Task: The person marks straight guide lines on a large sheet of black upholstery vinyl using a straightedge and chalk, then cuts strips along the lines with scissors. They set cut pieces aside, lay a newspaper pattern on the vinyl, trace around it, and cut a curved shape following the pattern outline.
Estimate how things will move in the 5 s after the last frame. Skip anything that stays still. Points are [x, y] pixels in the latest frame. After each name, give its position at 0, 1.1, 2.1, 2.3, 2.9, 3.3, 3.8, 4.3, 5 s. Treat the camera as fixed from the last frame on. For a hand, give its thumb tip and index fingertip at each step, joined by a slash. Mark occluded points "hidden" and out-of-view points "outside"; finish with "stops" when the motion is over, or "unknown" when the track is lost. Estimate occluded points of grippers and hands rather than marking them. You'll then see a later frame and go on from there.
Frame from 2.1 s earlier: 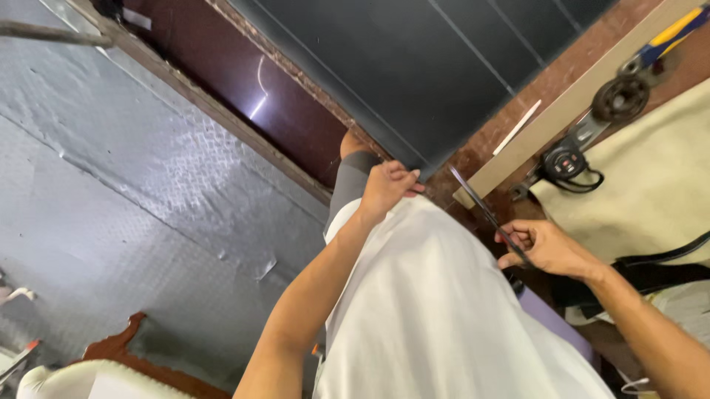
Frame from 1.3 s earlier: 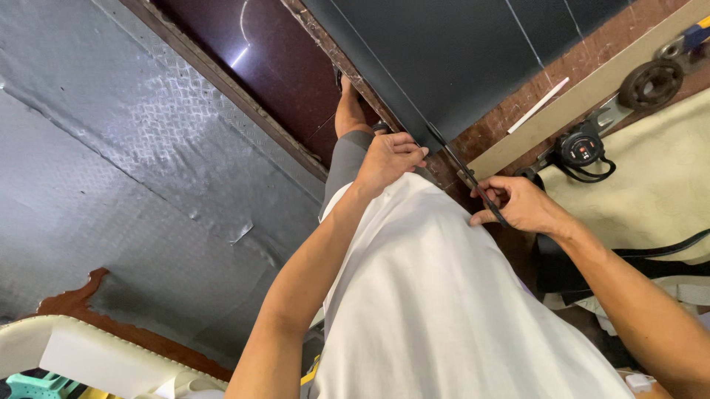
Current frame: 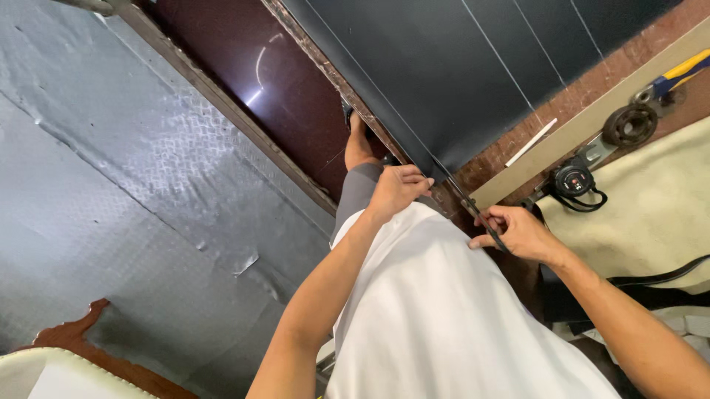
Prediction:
scissors with red and black handles: [464, 199] [451, 183] [443, 164] [443, 161] [437, 152] [423, 138] [408, 123] [391, 105] [370, 81]
left hand: [430, 181]/[425, 187] [434, 183]/[430, 184] [440, 187]/[434, 188] [441, 187]/[434, 187] [441, 188]/[436, 189] [438, 189]/[439, 185] [440, 192]/[436, 186] [438, 194]/[441, 185] [440, 197]/[439, 193]
right hand: [473, 246]/[480, 230] [453, 224]/[460, 208] [437, 199]/[447, 186] [439, 198]/[449, 184] [437, 195]/[445, 180] [423, 179]/[431, 165] [407, 163]/[417, 150] [391, 145]/[402, 136] [368, 125]/[380, 114]

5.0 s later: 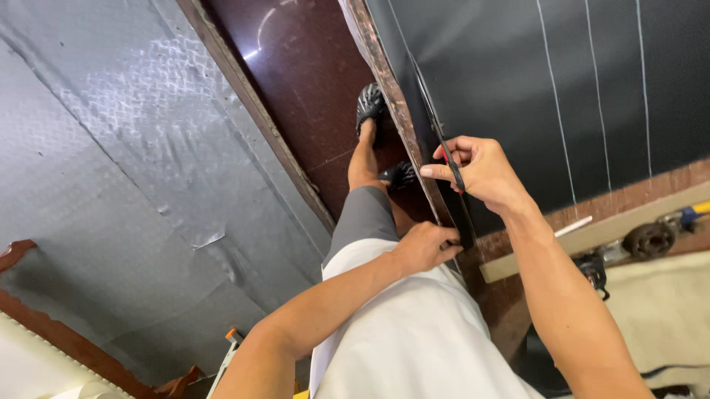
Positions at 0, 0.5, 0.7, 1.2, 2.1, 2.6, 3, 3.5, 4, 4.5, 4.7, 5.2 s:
scissors with red and black handles: [437, 126] [427, 99] [424, 86] [413, 61] [405, 45] [404, 57] [406, 66] [408, 75] [408, 76] [414, 101] [405, 130] [300, 82]
left hand: [458, 250]/[457, 245] [459, 252]/[458, 245] [459, 254]/[458, 248] [458, 254]/[459, 246] [459, 254]/[457, 246] [439, 218]/[430, 219] [361, 0]/[356, 4] [364, 10]/[361, 24] [366, 12]/[362, 25] [369, 15]/[365, 28] [357, 6]/[352, 15] outside
right hand: [423, 171]/[434, 161] [414, 139]/[425, 130] [409, 128]/[421, 120] [399, 107]/[411, 99] [390, 88]/[403, 82] [396, 101]/[404, 95] [397, 109]/[405, 101] [393, 116]/[406, 107] [392, 118]/[405, 111] [397, 135]/[414, 125] [375, 173]/[393, 169] [248, 99]/[265, 98]

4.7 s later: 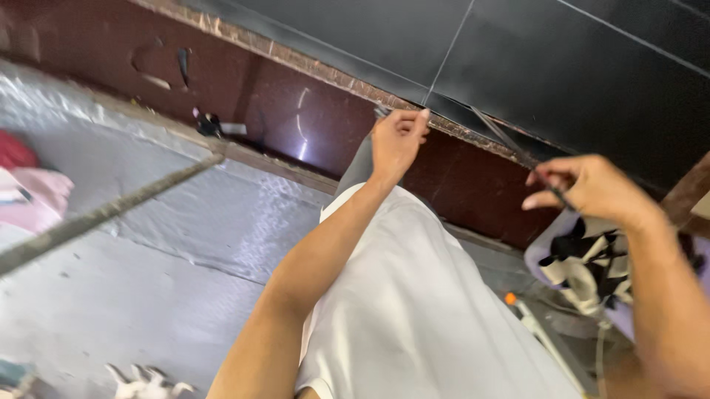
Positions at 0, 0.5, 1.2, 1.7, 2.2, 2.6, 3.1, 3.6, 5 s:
scissors with red and black handles: [521, 154] [415, 179] [407, 163] [406, 162] [408, 152] [415, 138] [428, 113] [436, 96] outside
left hand: [425, 111]/[422, 115] [412, 94]/[404, 88] [412, 106]/[400, 100] [411, 109]/[399, 103] [409, 108]/[397, 102] [407, 109]/[394, 104] [407, 106]/[394, 101] [404, 111]/[392, 105] [403, 119]/[394, 108]
right hand: [526, 203]/[533, 187] [396, 218]/[401, 208] [371, 187]/[388, 183] [370, 185]/[384, 184] [373, 172]/[388, 170] [379, 161]/[392, 158] [393, 134]/[405, 133] [399, 118]/[411, 120] [440, 22]/[451, 30]

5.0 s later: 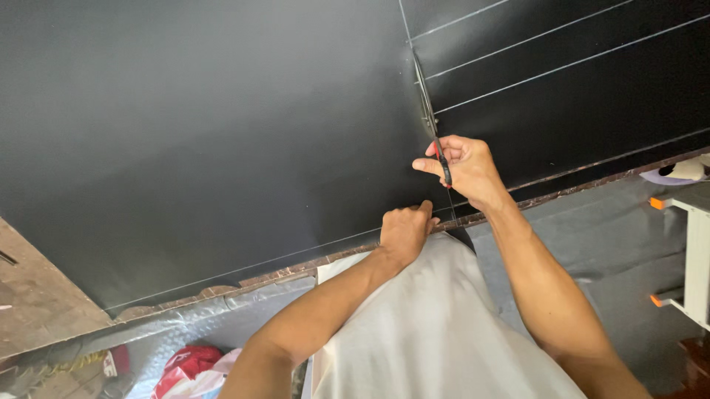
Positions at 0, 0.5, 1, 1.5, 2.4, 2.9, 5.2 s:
scissors with red and black handles: [430, 119] [423, 85] [412, 42] outside outside outside hidden
left hand: [438, 219]/[425, 216] [439, 223]/[426, 217] [440, 225]/[428, 219] [440, 225]/[430, 220] [440, 226]/[429, 221] [438, 224]/[429, 218] outside
right hand: [416, 164]/[426, 156] [407, 129]/[419, 122] [394, 88]/[407, 83] [379, 37]/[393, 35] outside outside outside

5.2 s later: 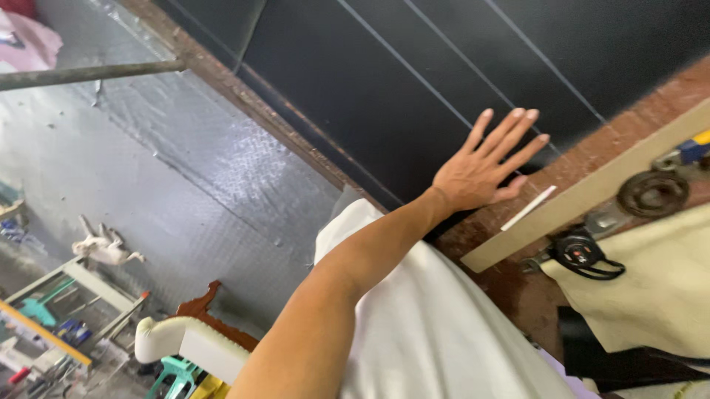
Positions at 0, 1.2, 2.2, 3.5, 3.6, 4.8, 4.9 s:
scissors with red and black handles: hidden [662, 178] [651, 172] [604, 122] [602, 120] [516, 22] [513, 20]
right hand: [640, 218]/[676, 211] [657, 236]/[670, 216] [645, 233]/[664, 213] [595, 172]/[607, 153] [593, 174]/[606, 153] [511, 82]/[541, 70] [507, 80]/[542, 65]

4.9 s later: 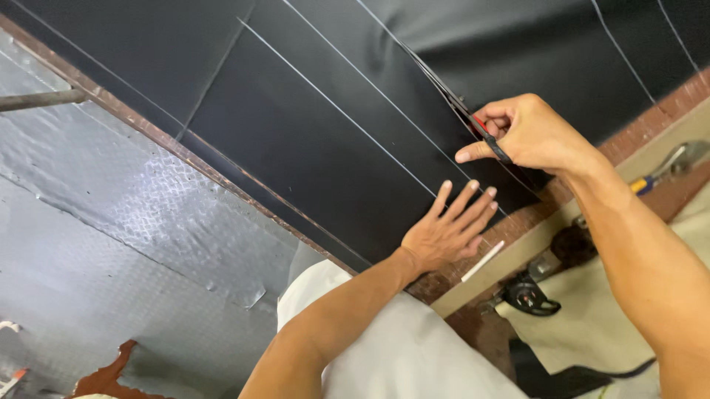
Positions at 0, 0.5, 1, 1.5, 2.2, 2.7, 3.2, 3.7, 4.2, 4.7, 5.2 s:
scissors with red and black handles: [458, 106] [420, 65] [391, 32] [376, 8] outside outside outside outside [708, 96] [699, 66] [676, 30]
left hand: [480, 237]/[492, 203] [480, 237]/[493, 202] [482, 242]/[494, 203] [481, 242]/[495, 204] [527, 209]/[537, 177] [634, 133]/[682, 84] [632, 131]/[674, 86] stops
right hand: [457, 157]/[484, 145] [421, 120]/[435, 101] [395, 88]/[416, 73] [381, 72]/[395, 54] [555, 80]/[567, 53] outside outside outside [707, 153]/outside [695, 129]/[703, 101] [675, 95]/[687, 62]

